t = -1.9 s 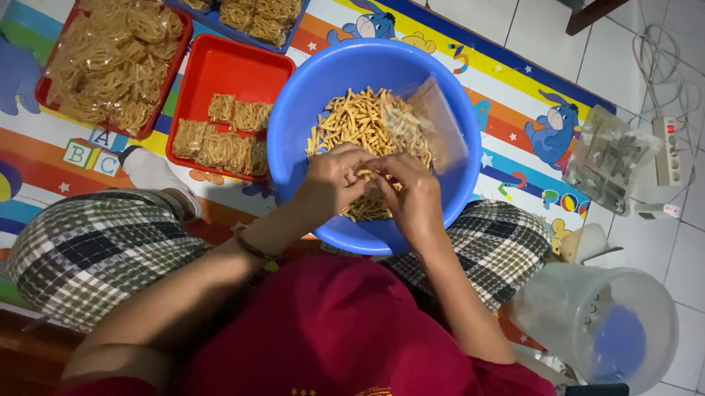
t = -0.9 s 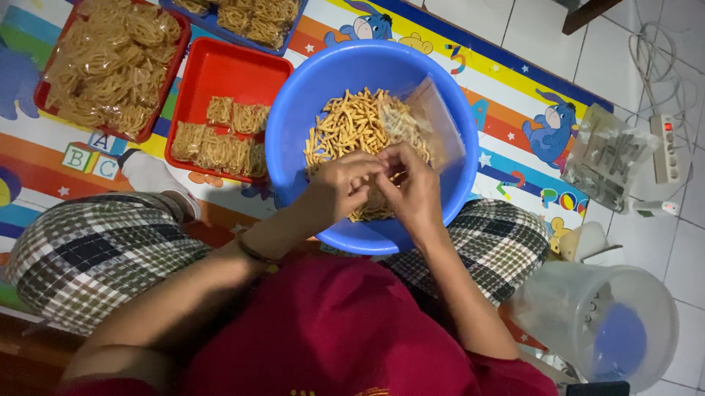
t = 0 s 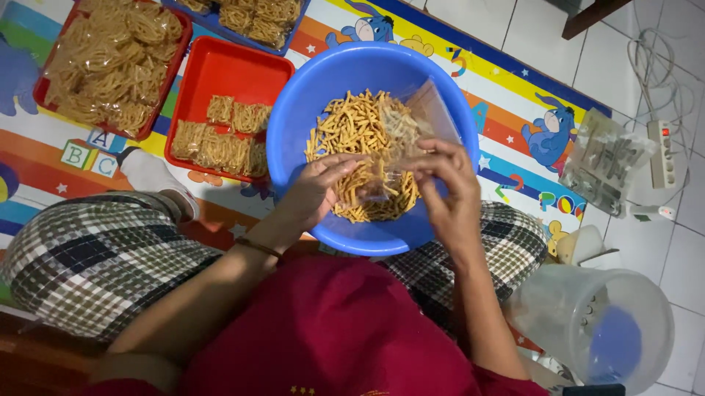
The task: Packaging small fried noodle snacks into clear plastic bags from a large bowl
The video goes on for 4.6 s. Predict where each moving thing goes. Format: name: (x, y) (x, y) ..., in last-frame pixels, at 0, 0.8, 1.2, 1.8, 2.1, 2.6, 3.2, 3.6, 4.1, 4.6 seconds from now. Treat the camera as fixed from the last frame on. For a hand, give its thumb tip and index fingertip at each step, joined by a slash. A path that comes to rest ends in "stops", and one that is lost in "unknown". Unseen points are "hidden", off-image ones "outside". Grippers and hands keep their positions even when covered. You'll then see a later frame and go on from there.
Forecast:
small clear plastic bag of noodle snacks: (372, 178) (367, 180) (364, 178) (360, 178) (366, 170) (373, 172) (370, 183) (364, 167) (362, 145) (350, 125)
left hand: (352, 161)/(363, 155) (348, 158)/(368, 155) (344, 150)/(366, 144) (347, 148)/(376, 141) (344, 145)/(373, 134) (353, 158)/(378, 149) (350, 157)/(357, 127) (345, 148)/(358, 143) (327, 137)/(347, 114) (331, 145)/(334, 107)
right hand: (416, 170)/(407, 164) (398, 183)/(402, 174) (401, 205)/(403, 197) (380, 187)/(381, 181) (393, 172)/(395, 171) (389, 181)/(394, 158) (385, 201)/(386, 184) (389, 183)/(389, 162) (423, 168)/(418, 162) (396, 211)/(404, 188)

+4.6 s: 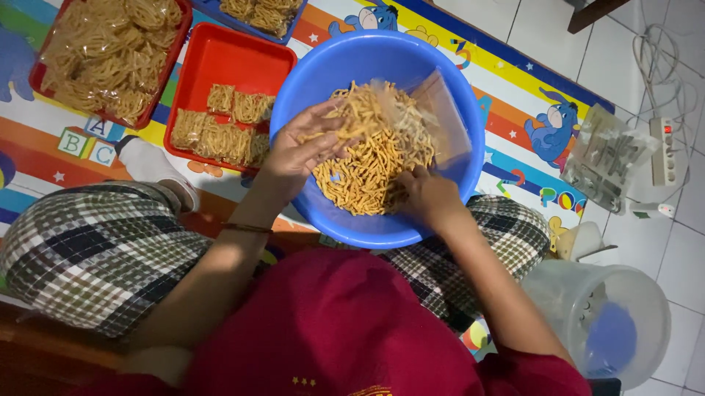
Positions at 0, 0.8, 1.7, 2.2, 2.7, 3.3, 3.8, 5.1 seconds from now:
small clear plastic bag of noodle snacks: (355, 119) (330, 110) (360, 133) (364, 159) (367, 167) (371, 178) (370, 182) (375, 179)
handful of fried noodle sticks: hidden hidden hidden (455, 175) (456, 173) (406, 169) (391, 178) (409, 181)
left hand: (335, 138)/(338, 100) (315, 124)/(316, 93) (341, 162)/(342, 125) (345, 172)/(354, 135) (349, 182)/(364, 148) (363, 191)/(375, 158) (368, 192)/(383, 159) (371, 192)/(385, 156)
right hand: (396, 207)/(405, 184) (360, 142)/(353, 126) (366, 207)/(361, 197) (452, 184)/(461, 172) (461, 171)/(462, 164) (402, 181)/(404, 165) (408, 191)/(410, 178) (438, 188)/(438, 180)

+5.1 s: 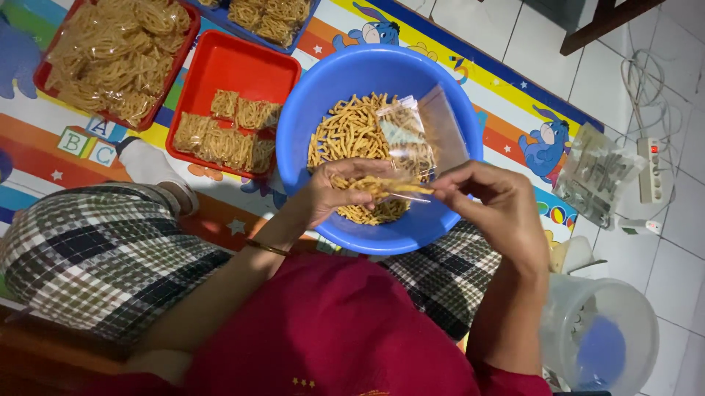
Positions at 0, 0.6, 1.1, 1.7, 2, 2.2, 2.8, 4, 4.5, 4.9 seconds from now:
small clear plastic bag of noodle snacks: (374, 186) (370, 185) (364, 190) (374, 173) (371, 180) (370, 183) (371, 179) (366, 187) (367, 187) (368, 169)
handful of fried noodle sticks: (408, 188) (392, 186) hidden hidden hidden hidden hidden hidden hidden hidden
left hand: (370, 198)/(385, 163) (371, 192)/(383, 159) (359, 163)/(382, 152) (362, 176)/(367, 133) (363, 173)/(376, 153) (360, 173)/(371, 161) (340, 149)/(369, 146) (361, 164)/(380, 159) (356, 169)/(375, 163) (353, 174)/(353, 158)
right hand: (436, 195)/(436, 188) (392, 199)/(403, 183) (400, 191)/(394, 189) (394, 188)/(407, 176) (389, 190)/(396, 184) (392, 198)/(402, 192) (422, 174)/(430, 161) (391, 187)/(387, 151) (403, 177)/(415, 162) (412, 160)/(430, 131)

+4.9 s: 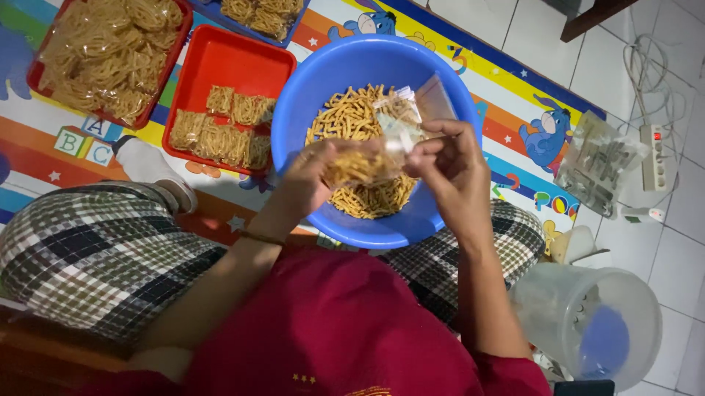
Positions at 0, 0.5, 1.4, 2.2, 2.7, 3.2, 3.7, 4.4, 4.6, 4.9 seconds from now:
small clear plastic bag of noodle snacks: (366, 164) (352, 138) (365, 147) (371, 161) (369, 159) (368, 169) (367, 170) (377, 173) (373, 171) (349, 133)
pinch of fried noodle sticks: hidden hidden (390, 206) (473, 144) (418, 154) (388, 154) hidden hidden hidden hidden
left hand: (351, 169)/(350, 153) (323, 132)/(334, 129) (348, 164)/(354, 135) (361, 171)/(372, 138) (361, 170)/(371, 138) (367, 179)/(376, 150) (366, 177)/(378, 146) (352, 153)/(385, 137) (345, 147)/(379, 129) (332, 139)/(346, 123)
right hand: (410, 153)/(428, 123) (374, 219)/(380, 203) (414, 210)/(402, 200) (461, 136)/(455, 131) (415, 164)/(433, 140) (399, 159)/(407, 147) (395, 154)/(412, 148) (410, 151)/(425, 142) (397, 157)/(406, 149) (394, 183)/(394, 179)

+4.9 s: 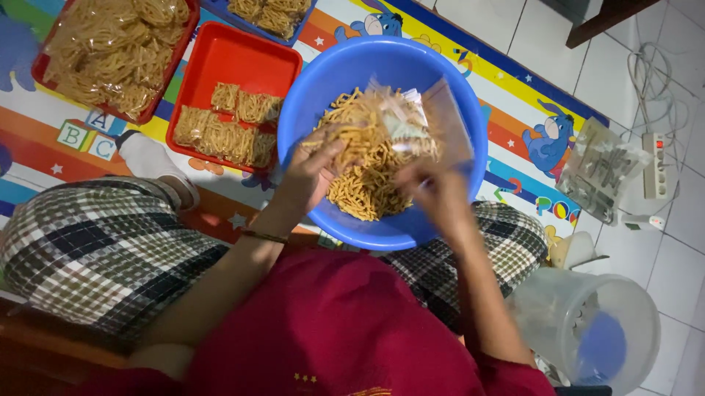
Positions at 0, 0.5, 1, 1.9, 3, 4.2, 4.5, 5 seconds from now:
small clear plastic bag of noodle snacks: (355, 134) (364, 151) (375, 159) (365, 145) (373, 155) (364, 158) (355, 128) (364, 147)
fried noodle stick: hidden (349, 219) (440, 143) hidden hidden hidden hidden hidden
left hand: (337, 139)/(352, 124) (334, 138)/(363, 128) (370, 176)/(377, 134) (350, 150)/(355, 126) (363, 172)/(363, 135) (356, 162)/(365, 139) (337, 142)/(340, 128) (341, 135)/(352, 124)
right hand: (398, 185)/(398, 181) (363, 227)/(364, 218) (456, 150)/(459, 141) (430, 147)/(419, 146) (450, 183)/(444, 173) (407, 147)/(402, 138) (367, 191)/(364, 182) (348, 190)/(349, 194)

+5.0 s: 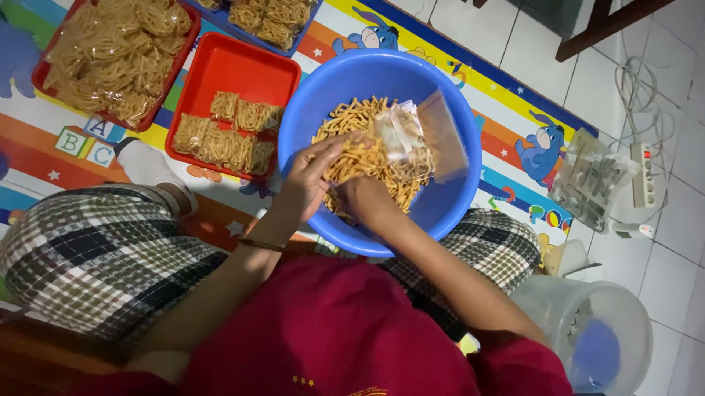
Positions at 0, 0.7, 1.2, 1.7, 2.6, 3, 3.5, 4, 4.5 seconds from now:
small clear plastic bag of noodle snacks: (361, 154) (362, 165) (355, 169) (351, 155) (360, 162) (364, 168) stops
fried noodle stick: hidden (406, 144) (379, 162) hidden hidden hidden hidden hidden hidden
fried noodle stick: hidden hidden hidden hidden (402, 182) (411, 149) (388, 155) hidden hidden
left hand: (339, 142)/(349, 131) (359, 183)/(361, 135) (360, 186)/(365, 141) (348, 159)/(349, 138) (339, 147)/(353, 135) (358, 177)/(363, 143) (361, 183)/(361, 152) (361, 175)/(365, 151) (345, 155)/(366, 135)
right hand: (346, 195)/(346, 199) (417, 146)/(423, 144) (385, 166)/(391, 153) (405, 161)/(399, 161) (410, 178)/(410, 173) (420, 150)/(426, 144) (408, 149)/(414, 145) (384, 157)/(389, 150) (384, 174)/(387, 157)

